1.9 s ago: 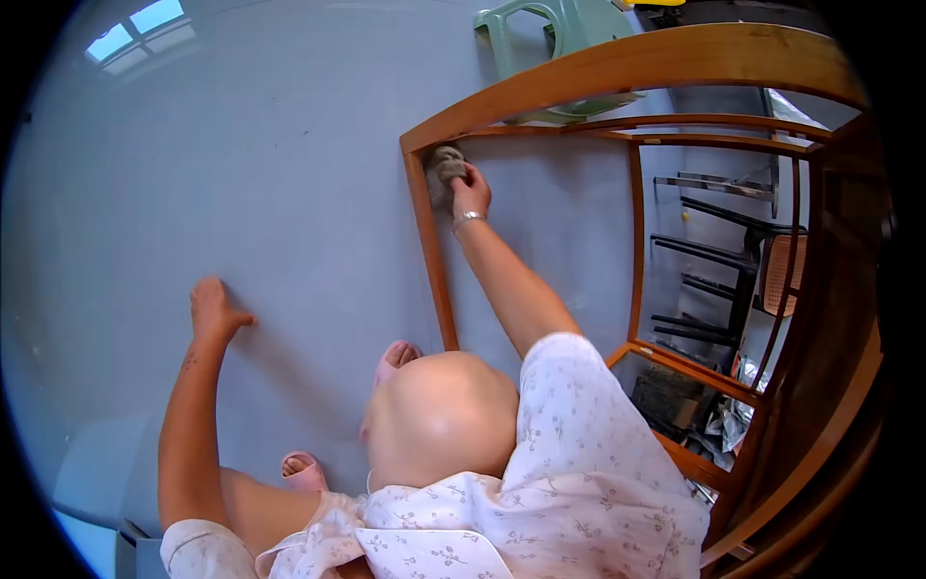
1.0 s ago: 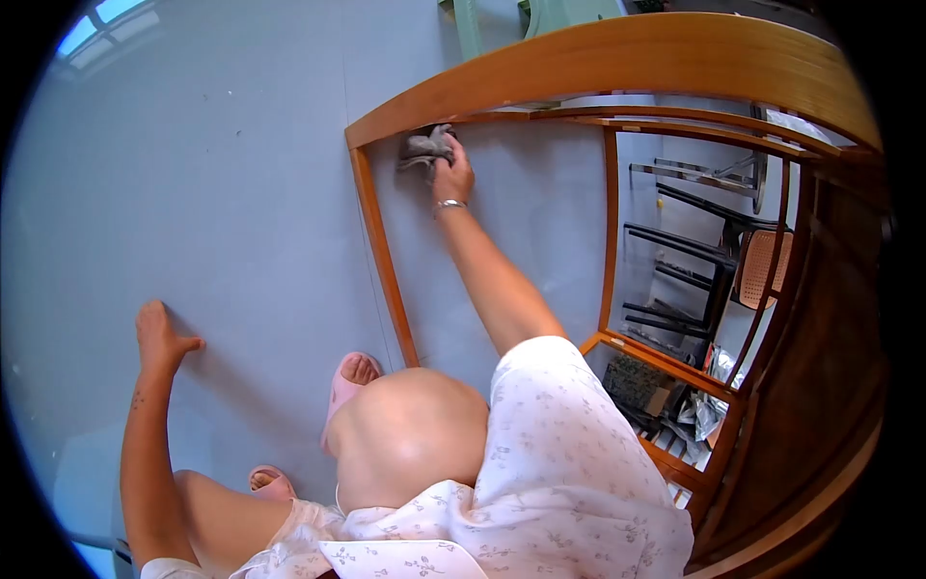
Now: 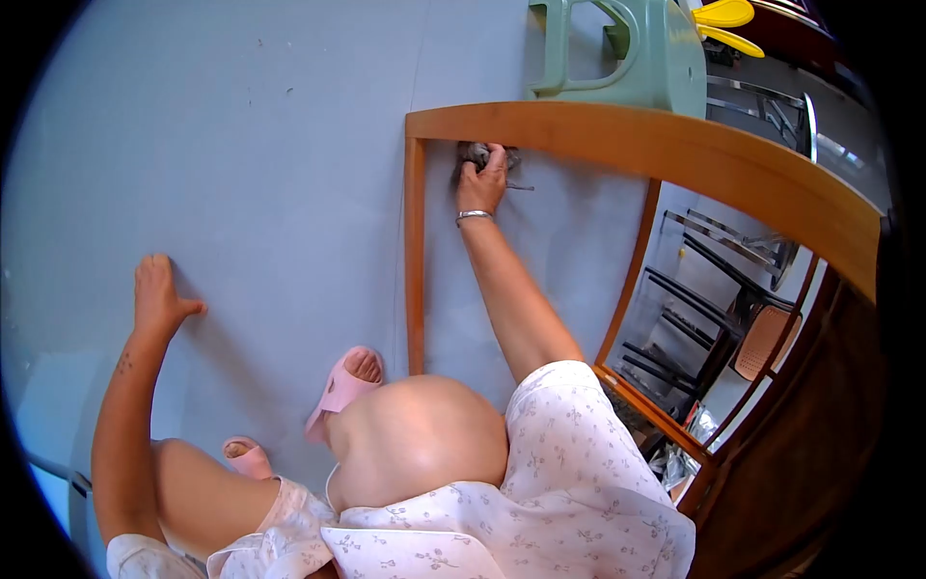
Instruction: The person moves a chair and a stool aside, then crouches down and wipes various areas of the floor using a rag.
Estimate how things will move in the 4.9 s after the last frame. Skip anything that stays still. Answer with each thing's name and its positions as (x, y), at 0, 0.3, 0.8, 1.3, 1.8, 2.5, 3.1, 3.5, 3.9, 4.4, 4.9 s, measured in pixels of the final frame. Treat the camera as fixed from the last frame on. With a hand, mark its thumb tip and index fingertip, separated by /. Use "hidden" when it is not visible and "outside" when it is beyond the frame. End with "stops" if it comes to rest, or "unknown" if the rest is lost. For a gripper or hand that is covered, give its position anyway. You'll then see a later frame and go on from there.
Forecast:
gray-brown cleaning rag: (486, 156) (449, 157) (440, 169) (437, 166) (441, 185) (358, 164) (387, 240) (389, 156) (383, 93) (352, 126) (271, 47)
left hand: (191, 303)/(166, 268) (193, 303)/(167, 268) (198, 304)/(168, 268) (196, 300)/(168, 264) (196, 301)/(166, 262) (217, 215)/(220, 202) (253, 63)/(277, 39) (206, 72)/(230, 44) (187, 51)/(209, 26) (154, 57)/(172, 30) (140, 102)/(155, 65)
right hand: (473, 157)/(486, 143) (436, 168)/(447, 137) (429, 175)/(434, 146) (427, 170)/(432, 140) (432, 161)/(440, 138) (376, 135)/(382, 100) (373, 233)/(415, 224) (367, 144)/(401, 121) (366, 117)/(395, 83) (351, 122)/(390, 112) (250, 58)/(279, 24)

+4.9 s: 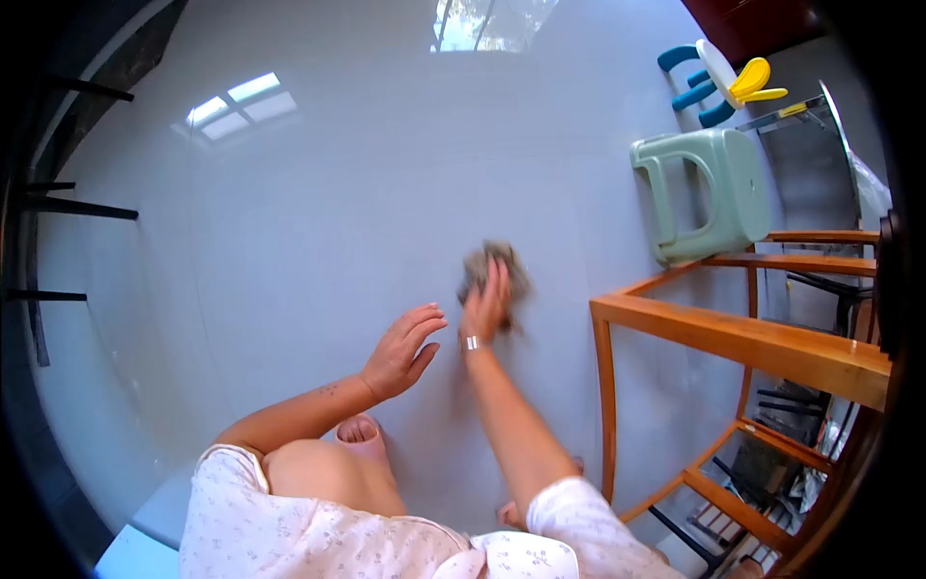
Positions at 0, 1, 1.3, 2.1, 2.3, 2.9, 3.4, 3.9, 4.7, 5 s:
gray-brown cleaning rag: (493, 275) (477, 418) (474, 375) (452, 457) (445, 453) (407, 290) (424, 255) (452, 316) (532, 150) (570, 296)
left hand: (433, 342)/(443, 319) (390, 371)/(401, 359) (396, 384)/(402, 371) (358, 378)/(361, 363) (362, 381)/(364, 367) (306, 346)/(304, 329) (306, 287)/(301, 268) (314, 235)/(308, 206) stops
right hand: (477, 283)/(492, 256) (481, 443)/(468, 437) (480, 397)/(462, 395) (465, 476)/(451, 477) (465, 470)/(446, 475) (420, 301)/(403, 295) (418, 281)/(403, 273) (465, 341)/(445, 330) (541, 160)/(535, 131) (571, 294)/(588, 274)

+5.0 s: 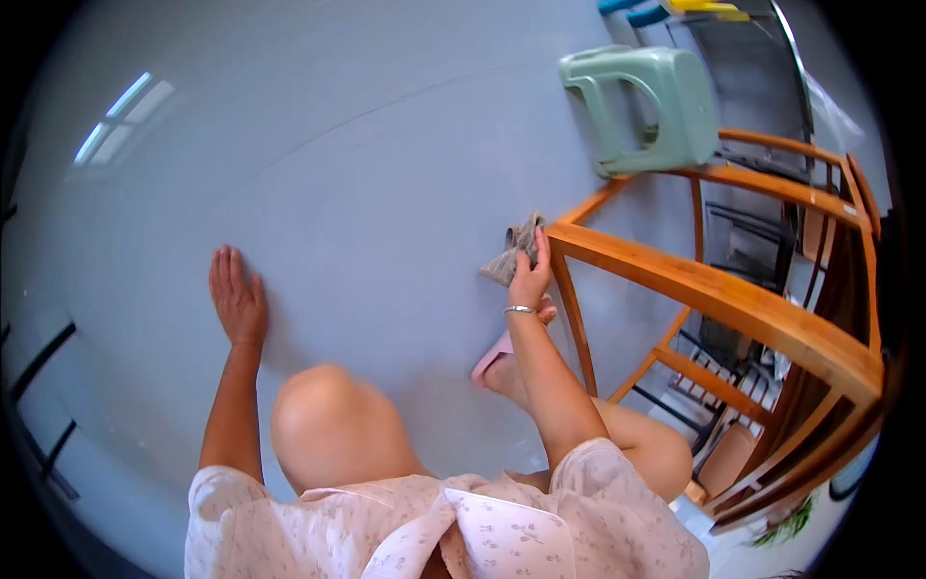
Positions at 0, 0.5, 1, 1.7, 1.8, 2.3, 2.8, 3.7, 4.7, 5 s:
gray-brown cleaning rag: (518, 248) (480, 144) (584, 176) (513, 108) (535, 151) (474, 92) (417, 257) (305, 80) (263, 385) (204, 251)
left hand: (252, 272)/(234, 246) (262, 267)/(243, 241) (260, 265)/(240, 240) (255, 266)/(237, 240) (254, 265)/(236, 239) (254, 268)/(234, 241) (254, 266)/(235, 240) (248, 271)/(225, 244) (243, 421)/(226, 412) (210, 392)/(191, 382)
right hand: (519, 245)/(532, 221) (489, 155)/(493, 121) (568, 167)/(591, 173) (522, 100)/(531, 82) (538, 143)/(550, 128) (477, 103)/(481, 73) (429, 276)/(406, 277) (309, 83)/(281, 78) (279, 395)/(263, 399) (213, 270)/(188, 262)

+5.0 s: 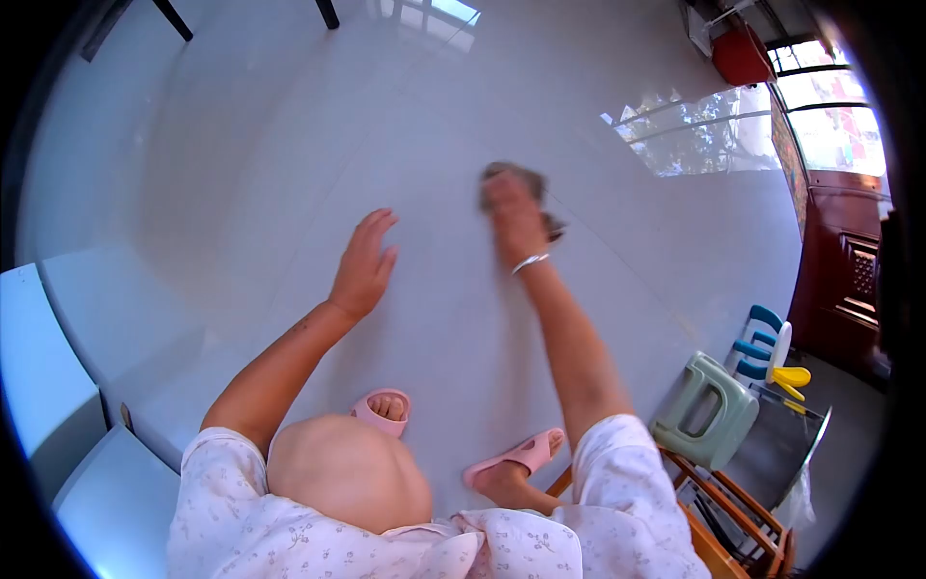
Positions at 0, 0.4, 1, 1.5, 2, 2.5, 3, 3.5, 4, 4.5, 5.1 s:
gray-brown cleaning rag: (515, 194) (434, 202) (416, 137) (566, 130) (351, 95) (593, 147) (476, 147) (457, 170) (511, 207) (511, 210) (514, 162)
left hand: (394, 244)/(395, 216) (426, 223)/(422, 192) (459, 149)/(438, 110) (556, 123)/(558, 107) (380, 100)/(334, 78) (592, 144)/(599, 124) (478, 128)/(478, 104) (447, 178)/(453, 134) (496, 201)/(508, 161) (447, 208)/(442, 200) (537, 190)/(506, 159)
right hand: (498, 207)/(493, 177) (430, 211)/(449, 170) (502, 272)/(510, 242) (502, 271)/(510, 241) (501, 271)/(509, 240) (508, 270)/(516, 243) (508, 275)/(517, 244) (635, 328)/(630, 302) (581, 278)/(580, 247) (571, 213)/(563, 197) (528, 220)/(513, 197)

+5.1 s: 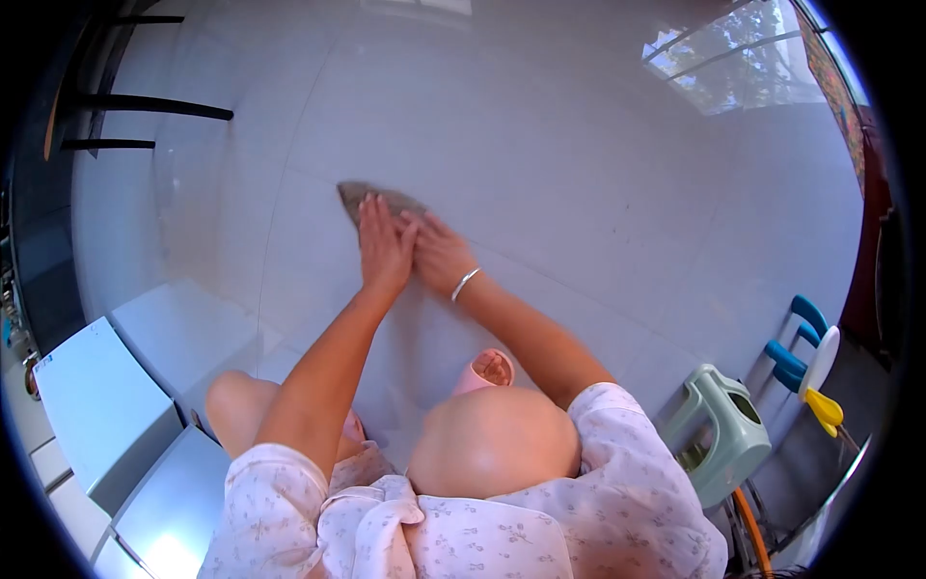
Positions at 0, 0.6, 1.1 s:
gray-brown cleaning rag: (379, 208) (559, 112) (469, 54)
left hand: (405, 233)/(371, 208) (474, 109)/(464, 85) (296, 153)/(315, 157)
right hand: (407, 264)/(391, 241) (562, 138)/(551, 110) (493, 2)/outside

